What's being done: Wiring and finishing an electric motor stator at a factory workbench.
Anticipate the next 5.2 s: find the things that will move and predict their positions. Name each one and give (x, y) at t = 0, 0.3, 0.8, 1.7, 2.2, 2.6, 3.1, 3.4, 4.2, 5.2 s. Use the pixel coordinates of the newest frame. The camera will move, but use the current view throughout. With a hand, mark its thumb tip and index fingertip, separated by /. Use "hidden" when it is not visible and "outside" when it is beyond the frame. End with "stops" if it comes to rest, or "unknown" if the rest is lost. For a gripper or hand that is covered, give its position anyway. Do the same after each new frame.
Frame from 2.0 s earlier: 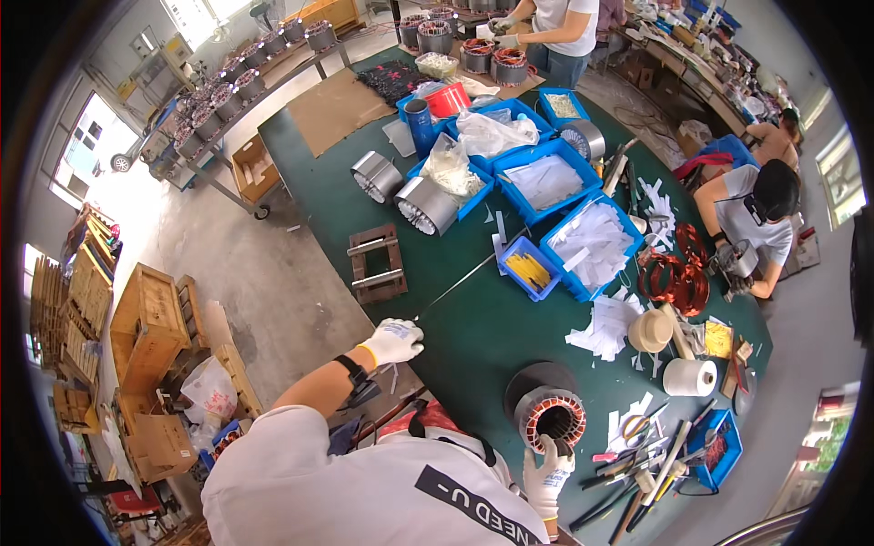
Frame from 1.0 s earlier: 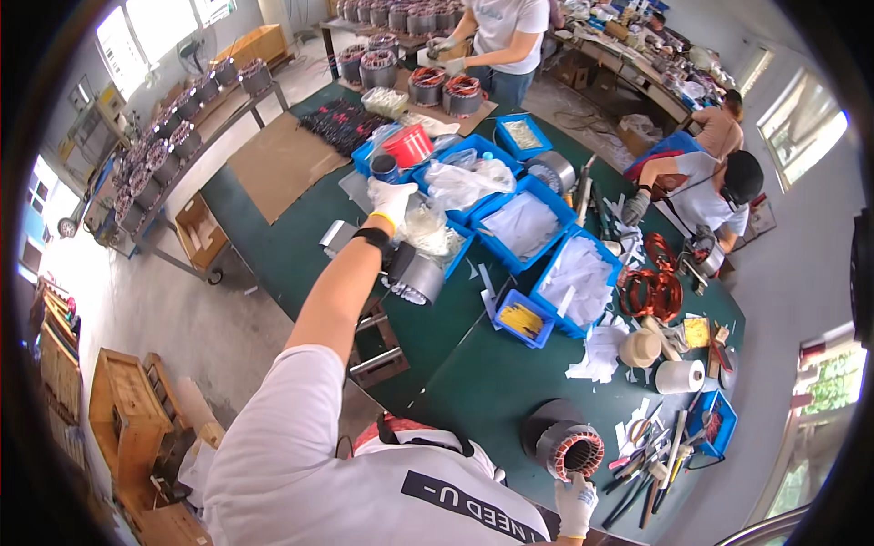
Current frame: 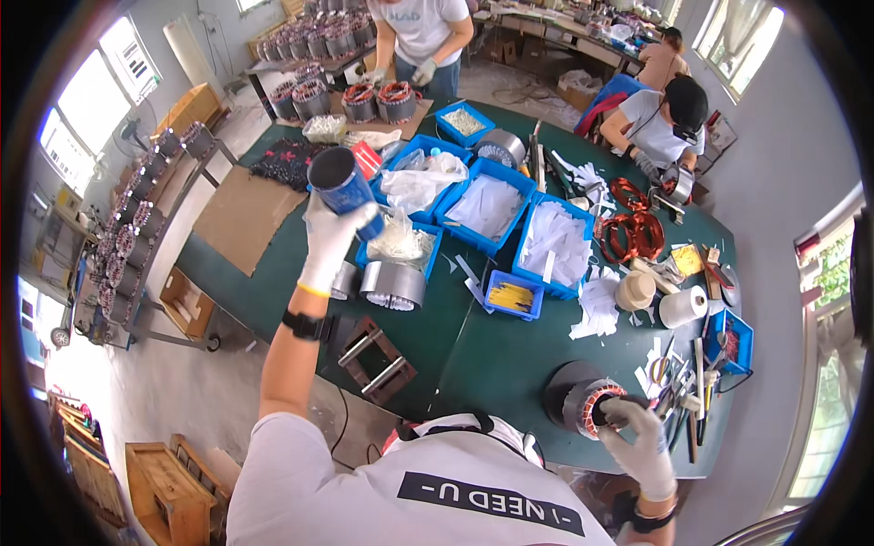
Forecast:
blue thermos flask: (351, 198) (429, 386) (409, 460) (344, 510) (340, 531) outside outside hidden hidden hidden
blue thermos lid with black top: (335, 172) (440, 398) (368, 531) outside outside outside outside outside hidden hidden
left hand: (372, 208)/(350, 179) (451, 410)/(446, 327) (417, 480)/(447, 426) (345, 521)/(381, 497) (343, 541)/(378, 515) outside/(331, 537) outside outside unknown
right hand: (602, 436)/(607, 408) (522, 485)/(548, 382) (406, 508)/(443, 448) outside/(361, 522) outside/(351, 545) outside outside outside outside outside

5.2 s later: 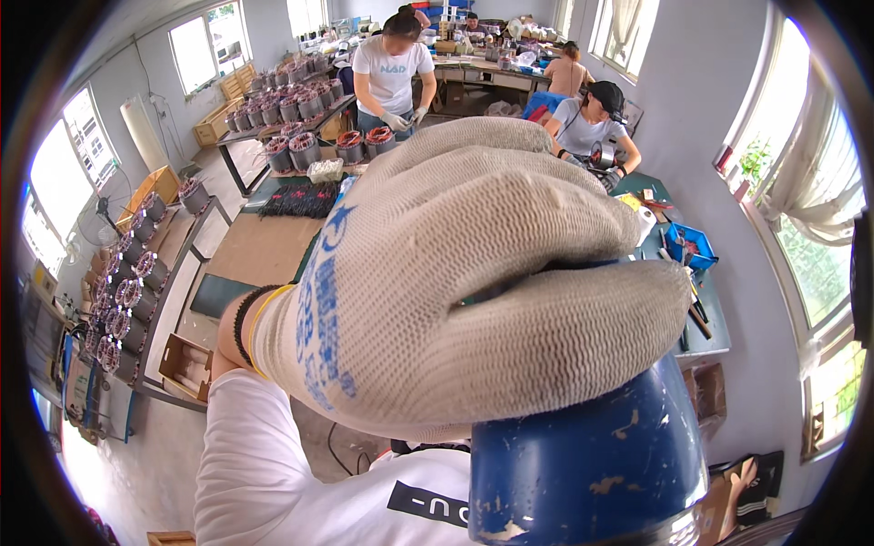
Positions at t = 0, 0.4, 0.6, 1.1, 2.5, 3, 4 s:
blue thermos flask: (584, 450) (602, 462) (601, 454) (579, 488) (590, 464) (575, 428) (540, 427)
left hand: (466, 285)/(494, 222) (494, 265)/(523, 185) (526, 302)/(541, 213) (436, 281)/(466, 196) (503, 281)/(525, 173) (576, 324)/(605, 292) (533, 459)/(564, 402)
right hand: (603, 434)/(616, 377) (604, 437)/(618, 383) (603, 437)/(617, 383) (600, 438)/(616, 385) (601, 439)/(614, 387) (612, 444)/(621, 380) (590, 464)/(569, 398)

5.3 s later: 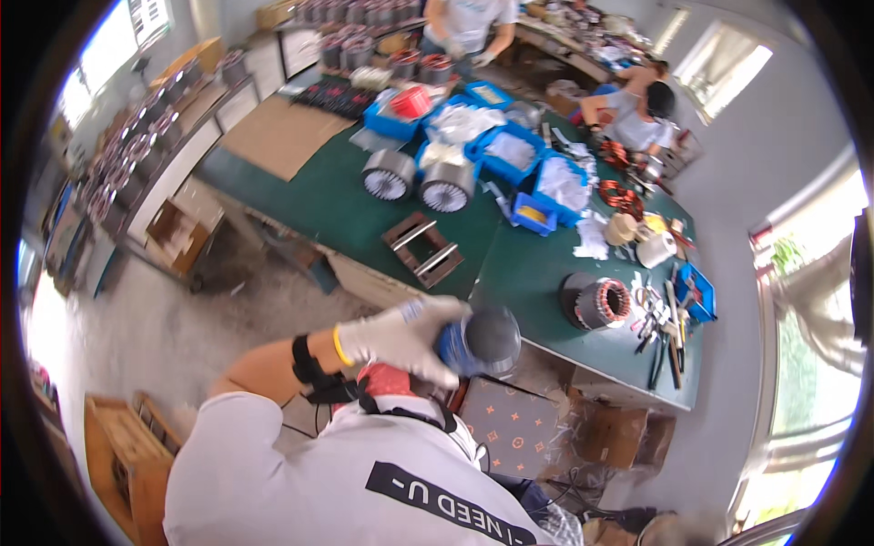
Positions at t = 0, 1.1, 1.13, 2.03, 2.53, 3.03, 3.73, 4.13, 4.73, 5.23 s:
blue thermos flask: (457, 349) (412, 117) (412, 119) (421, 125) stops
blue thermos lid with black top: (490, 337) (415, 103) (415, 106) stops
stator with laced copper windings: (602, 303) (602, 303) (602, 303) (602, 303) (602, 303) (599, 299) (585, 299) (587, 295) (597, 294) (595, 291)
yellow-handled mallet: (680, 329) (680, 329) (680, 329) (680, 329) (680, 329) (680, 329) (680, 329) (680, 329) (699, 329) (631, 305)
left hand: (452, 380)/(475, 330) (412, 146)/(412, 130) (411, 149)/(411, 132) (350, 115)/(347, 106) (403, 193)/(404, 182) (592, 290)/(588, 267) (581, 290)/(579, 277) (584, 285)/(580, 273) (587, 284)/(580, 267) (573, 318)/(587, 266)
right hand: (598, 487)/(595, 462) (612, 319)/(635, 293) (616, 316)/(640, 291) (660, 321)/(663, 332) (647, 355)/(648, 359) (645, 379)/(649, 384) (676, 361)/(683, 361) (671, 366)/(675, 365) (692, 351)/(694, 352) (641, 338)/(639, 315)

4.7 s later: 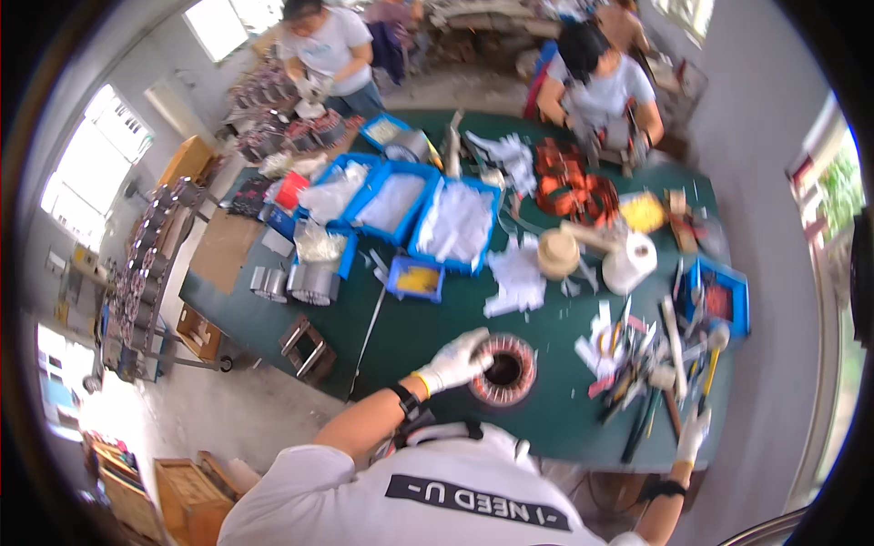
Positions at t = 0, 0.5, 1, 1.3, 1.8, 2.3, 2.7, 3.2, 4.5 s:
yellow-handled mallet: (712, 369) (522, 401) (512, 383) (492, 398) (551, 372) (574, 398) (556, 400) (502, 408) (594, 383)
left hand: (488, 357)/(485, 331) (478, 398)/(489, 332) (492, 397)/(498, 340) (492, 401)/(489, 337) (475, 410)/(471, 345) (496, 409)/(485, 343) (482, 407)/(499, 343) (485, 414)/(491, 345) (490, 396)/(505, 335)
right hand: (697, 403)/(704, 400) (523, 456)/(540, 414) (513, 436)/(530, 396) (504, 442)/(523, 398) (531, 437)/(562, 398) (542, 435)/(578, 419) (535, 449)/(563, 419) (493, 471)/(505, 438) (558, 443)/(587, 413)

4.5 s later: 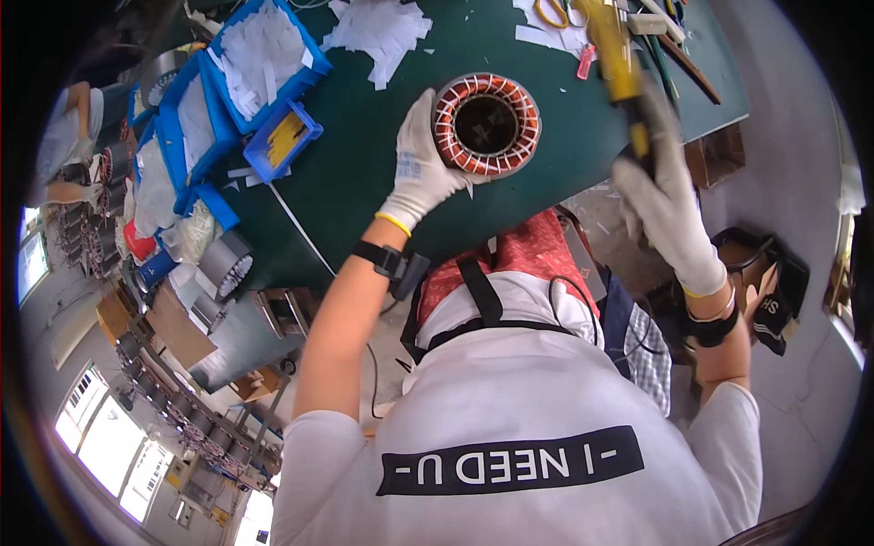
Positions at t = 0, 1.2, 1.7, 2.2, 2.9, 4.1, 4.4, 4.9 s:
stator with laced copper windings: (485, 126) (474, 116) (466, 120) (459, 136) (477, 123) (463, 150) (450, 147) (452, 128)
yellow-handled mallet: (619, 68) (638, 73) (693, 49) (666, 15) (677, 13) stops
white plastic stick: (662, 19) (662, 19) (662, 19) (662, 19) (534, 40) (493, 83) (490, 77) (491, 63)
left hand: (483, 172)/(431, 93) (439, 159)/(384, 112) (435, 126)/(417, 93) (416, 139)/(365, 127) (453, 141)/(405, 125) (436, 139)/(385, 122) (427, 144)/(388, 119) (422, 123)/(390, 108)
right hand: (621, 182)/(622, 117) (634, 161)/(642, 116) (693, 90)/(699, 81) (676, 46)/(678, 33) (589, 101)/(590, 91) (565, 131)/(557, 125) stops

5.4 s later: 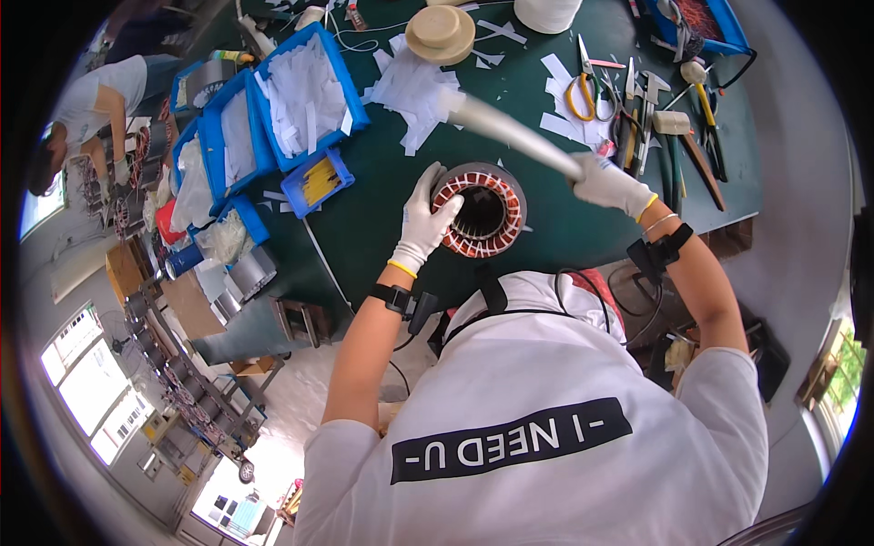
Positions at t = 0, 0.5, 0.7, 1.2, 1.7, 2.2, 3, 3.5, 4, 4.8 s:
stator with laced copper windings: (478, 210) (483, 223) (483, 223) (483, 223) (473, 193) (453, 202) (459, 236) (462, 223) (457, 237) (469, 239)
white plastic stick: (515, 135) (529, 152) (606, 104) (637, 108) (647, 134) stops
left hand: (458, 199)/(438, 166) (434, 218)/(417, 197) (390, 240)/(389, 235) (443, 266)/(420, 251) (514, 216)/(478, 210) (395, 193)/(431, 198) (446, 240)/(430, 196) (390, 247)/(405, 253) (273, 362)/(314, 337) (393, 187)/(406, 188)
right hand: (580, 184)/(565, 170) (604, 172)/(597, 160) (629, 160)/(633, 145) (638, 145)/(648, 121) (529, 189)/(510, 203) (476, 166)/(473, 178) (468, 210)/(460, 196) (481, 205)/(475, 191) (508, 255)/(516, 218) (493, 231)/(494, 205)

